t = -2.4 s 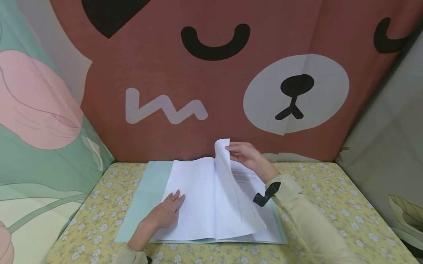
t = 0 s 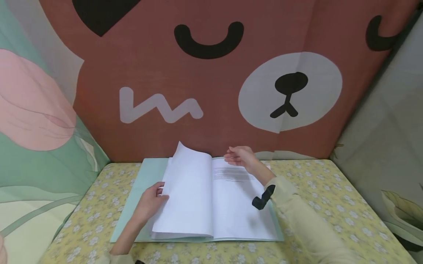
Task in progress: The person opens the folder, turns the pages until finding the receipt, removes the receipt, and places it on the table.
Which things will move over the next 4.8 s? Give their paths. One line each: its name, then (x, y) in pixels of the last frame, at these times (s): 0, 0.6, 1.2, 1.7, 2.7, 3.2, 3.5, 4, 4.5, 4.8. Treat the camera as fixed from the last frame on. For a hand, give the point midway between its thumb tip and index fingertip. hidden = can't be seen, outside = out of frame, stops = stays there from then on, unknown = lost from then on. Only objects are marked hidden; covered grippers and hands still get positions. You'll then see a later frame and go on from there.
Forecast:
left hand: (168, 190) (164, 194) (164, 198) (165, 197) (163, 198) (176, 198) (180, 202) (186, 203) unknown
right hand: (230, 150) (249, 155) (257, 164) (255, 166) (252, 169) (252, 169) (252, 169) (252, 169) (251, 168) (254, 160)

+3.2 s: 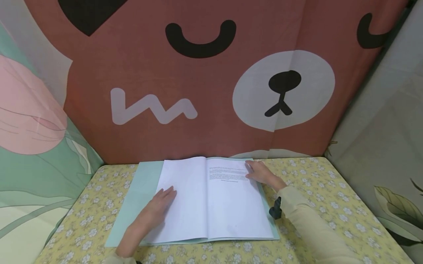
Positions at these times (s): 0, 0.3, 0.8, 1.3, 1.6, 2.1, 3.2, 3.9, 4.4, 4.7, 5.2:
white printed page: (235, 198) (235, 198) (235, 198) (236, 197) (236, 196) (237, 194) (231, 193) (222, 192) (215, 192) (208, 192) (191, 192)
left hand: (171, 199) (175, 203) (181, 204) unknown
right hand: (248, 169) (248, 168) (247, 169) (246, 167) (249, 160) (253, 157) (238, 150) (220, 145) (212, 147) (206, 149) (197, 150)

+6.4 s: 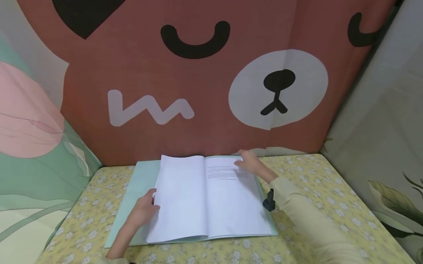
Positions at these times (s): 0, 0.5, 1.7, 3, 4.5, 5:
white printed page: (235, 196) (235, 196) (233, 196) (234, 192) (224, 190) (214, 190)
right hand: (238, 158) (244, 166) (243, 168) (252, 158) (229, 146) (218, 146)

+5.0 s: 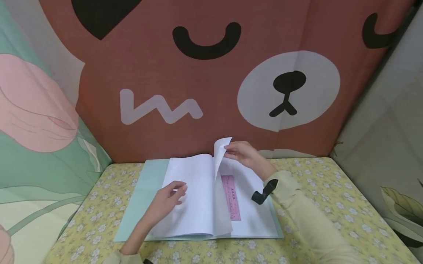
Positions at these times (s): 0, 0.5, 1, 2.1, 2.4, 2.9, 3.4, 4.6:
white printed page: (221, 189) (207, 191) (200, 191) (189, 191) (188, 195) stops
pink receipt: (230, 197) (230, 197) (230, 197) (230, 197) (230, 197) (225, 196) (226, 196) (291, 182)
left hand: (190, 187) (192, 181) (189, 181) (172, 193) (171, 198) (170, 200) (185, 203) (187, 201)
right hand: (226, 146) (214, 148) (207, 148) (238, 165) (239, 173) (233, 177) (227, 182) (295, 170)

